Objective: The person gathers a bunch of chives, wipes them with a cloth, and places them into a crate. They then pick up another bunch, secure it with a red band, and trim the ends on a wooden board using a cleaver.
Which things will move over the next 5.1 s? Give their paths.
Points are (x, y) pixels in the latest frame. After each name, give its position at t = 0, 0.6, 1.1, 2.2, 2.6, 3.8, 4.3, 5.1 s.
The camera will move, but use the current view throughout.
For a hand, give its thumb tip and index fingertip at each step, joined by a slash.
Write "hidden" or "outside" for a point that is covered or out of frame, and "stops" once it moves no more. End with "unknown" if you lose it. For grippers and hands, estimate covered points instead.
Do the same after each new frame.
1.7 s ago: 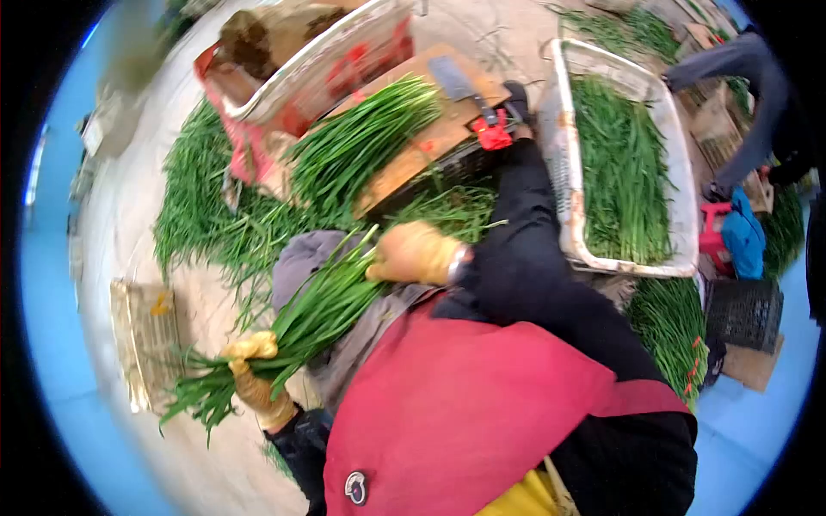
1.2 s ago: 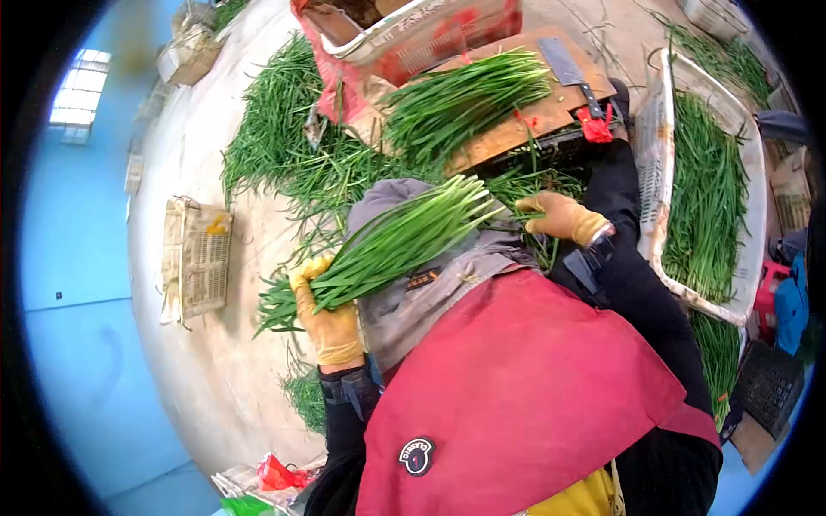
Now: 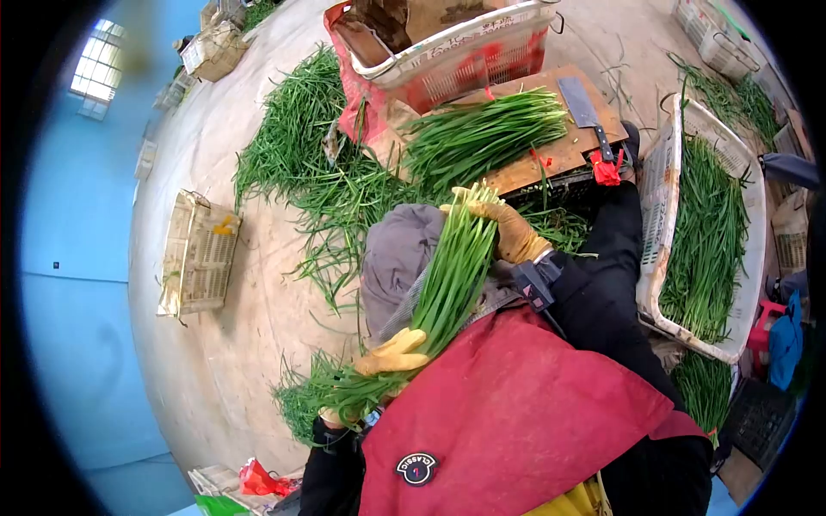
bunch of green chives: (441, 294) (436, 310) (474, 271) (472, 275) (479, 271) (470, 267) stops
left hand: (410, 378)/(427, 363) (375, 250)/(423, 225) (490, 294)/(497, 286) (492, 287)/(476, 233) (486, 296)/(506, 276) (481, 296)/(487, 259) (479, 294)/(491, 263) (483, 307)/(493, 264)
right hand: (474, 205)/(455, 191) (498, 227)/(449, 207) (575, 168)/(553, 165) (510, 253)/(483, 226) (518, 268)/(486, 219) (555, 210)/(546, 196) (523, 228)/(517, 237) (625, 166)/(618, 161)

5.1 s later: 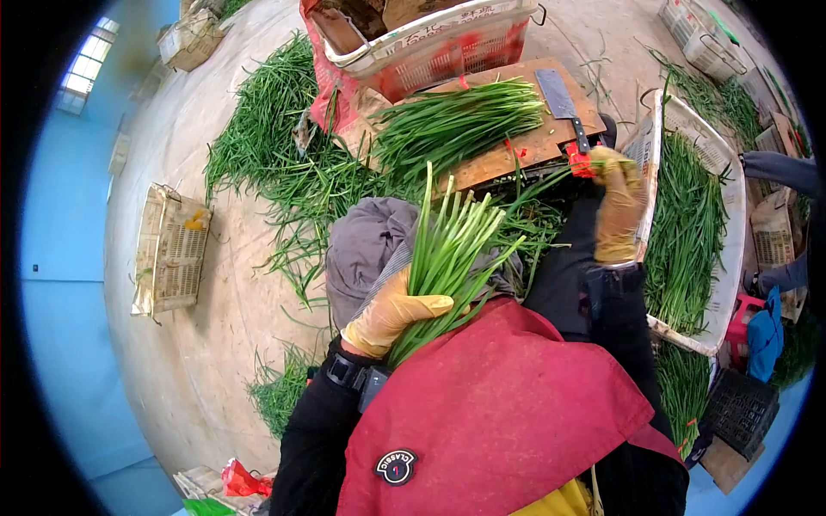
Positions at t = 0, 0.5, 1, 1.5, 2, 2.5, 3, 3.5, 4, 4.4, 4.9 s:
bunch of green chives: (440, 268) (455, 274) (460, 272) (463, 275) (448, 276) (452, 278) (446, 282) (458, 272) (441, 299) (458, 299) (456, 312)
left hand: (454, 304)/(463, 259) (469, 309)/(476, 266) (465, 310)/(472, 267) (464, 318)/(473, 269) (444, 304)/(467, 277) (443, 265)/(468, 263) (430, 247)/(435, 250) (440, 274)/(438, 268) (454, 246)/(479, 185) (509, 212)/(530, 196) (515, 199)/(544, 208)
right hand: (604, 159)/(597, 154) (488, 246)/(481, 227) (504, 208)/(501, 204) (499, 212)/(491, 208) (532, 172)/(489, 167) (502, 259)/(464, 232) (485, 220)/(465, 213) (509, 207)/(479, 198) (498, 219)/(471, 199) (477, 246)/(465, 216) (476, 246)/(472, 227)

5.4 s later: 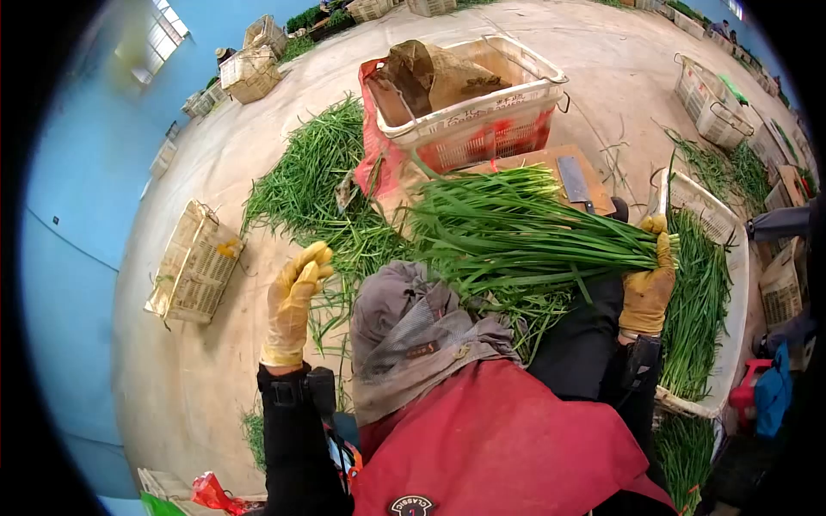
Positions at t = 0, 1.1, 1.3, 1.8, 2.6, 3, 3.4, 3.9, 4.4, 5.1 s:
bunch of green chives: (542, 245) (561, 260) (560, 258) (530, 280) (499, 177) (500, 183) (496, 186) (495, 187) (485, 173) (474, 191)
red band: (532, 230) (532, 230) (532, 230) (532, 230) (532, 230) (532, 230) (532, 230) (530, 226) (516, 180) (514, 179)
left hand: (314, 267)/(320, 248) (460, 231)/(461, 190) (552, 318)/(550, 184) (525, 295)/(546, 236) (503, 176)/(511, 142) (515, 210)/(513, 157) (509, 215)/(508, 163) (510, 211)/(507, 160) (517, 193)/(506, 151) (523, 195)/(499, 162)
right hand: (665, 238)/(661, 220) (668, 236)/(662, 215) (636, 227)/(629, 205) (598, 244)/(593, 227) (622, 221)/(618, 215) (576, 207)/(572, 203) (552, 189)/(551, 186) (538, 236)/(539, 231) (518, 179)/(521, 178) (516, 161)/(520, 163)

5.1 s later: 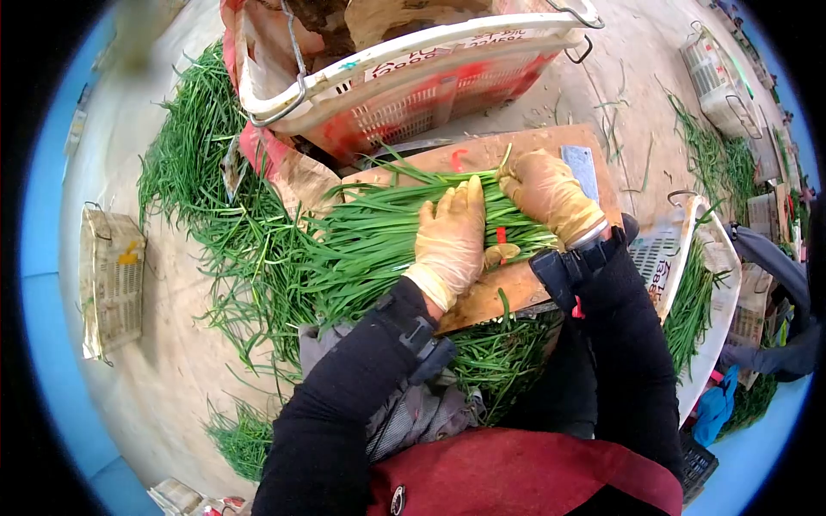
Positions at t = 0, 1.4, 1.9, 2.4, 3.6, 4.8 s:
bunch of green chives: (419, 235) (407, 242) (411, 244) (401, 243) (408, 244) (407, 246)
left hand: (508, 249)/(473, 177) (507, 247)/(486, 176) (508, 247)/(495, 185) (506, 253)/(507, 221) (502, 266)/(517, 233) (511, 272)/(523, 235)
right hand: (507, 179)/(510, 177) (506, 208)/(505, 198) (511, 168)/(509, 165) (433, 185)/(459, 179) (442, 185)/(468, 180) (455, 196)/(479, 191)

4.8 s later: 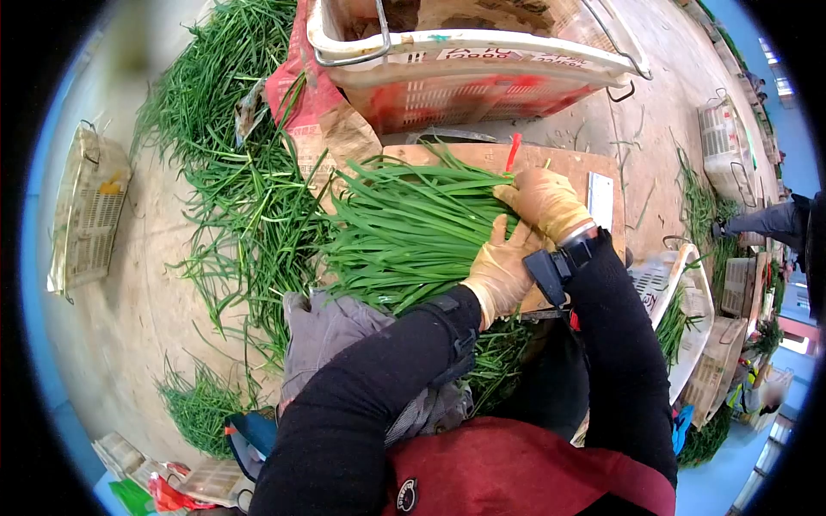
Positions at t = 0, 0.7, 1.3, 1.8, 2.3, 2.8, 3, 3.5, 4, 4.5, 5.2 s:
bunch of green chives: (441, 230) (459, 228) (456, 228) (466, 227) (467, 222) (471, 225) (472, 229) (478, 230) (467, 222) (464, 223) (463, 228)
red band: (514, 151) (514, 151) (516, 146) (541, 215) (532, 221) (533, 227) (535, 223) (534, 218) (529, 218) stops
left hand: (537, 275)/(556, 243) (530, 266)/(556, 218) (533, 251)/(541, 195) (543, 259)/(545, 178) (535, 258)/(536, 209) (536, 264)/(539, 200) (537, 269)/(535, 204) (544, 269)/(533, 196) (536, 268)/(530, 203) (517, 262)/(529, 193) (525, 243)/(526, 207)
right hand: (502, 193)/(521, 194) (582, 152)/(572, 145) (511, 156)/(514, 163) (550, 201)/(549, 192) (549, 248)/(550, 231) (574, 202)/(575, 196) (592, 245)/(590, 226) (569, 224)/(564, 212) (538, 262)/(540, 253) (532, 267)/(534, 260) (536, 238)/(539, 229)

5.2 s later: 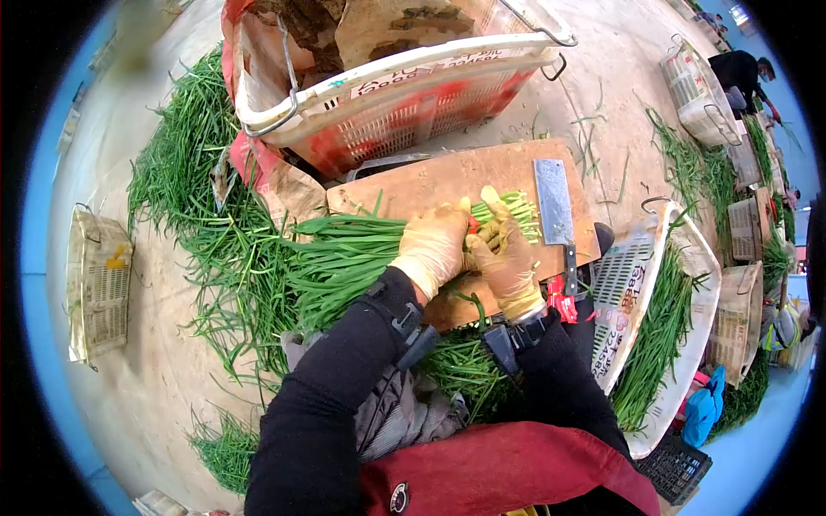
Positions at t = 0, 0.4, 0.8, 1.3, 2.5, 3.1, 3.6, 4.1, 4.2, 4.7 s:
bunch of green chives: (400, 248) (393, 233) (394, 234) (409, 238) (410, 229) (403, 238) (399, 236) (392, 245) (385, 248) (372, 252)
cleaver with black handle: (556, 210) (556, 210) (556, 210) (548, 214) (550, 212) (525, 201) (512, 246) (525, 220) (523, 223) (525, 229)
red band: (472, 226) (456, 224) (443, 231) (457, 246) (451, 228) (444, 231) (443, 228) (435, 233) (433, 236) (440, 243)
left hand: (468, 247)/(461, 213) (451, 230)/(454, 185) (440, 238)/(436, 192) (459, 260)/(455, 191) (459, 268)/(445, 178) (450, 268)/(442, 187) (457, 274)/(437, 188) (451, 272)/(432, 197) (455, 273)/(432, 200) (438, 274)/(433, 196)
right hand: (471, 241)/(472, 231) (458, 234)/(459, 225) (455, 253)/(457, 246) (566, 254)/(579, 238) (541, 265)/(546, 240) (527, 250)/(531, 232) (517, 289)/(523, 263) (526, 274)/(530, 257) (539, 263)/(551, 242) (441, 268)/(444, 257)

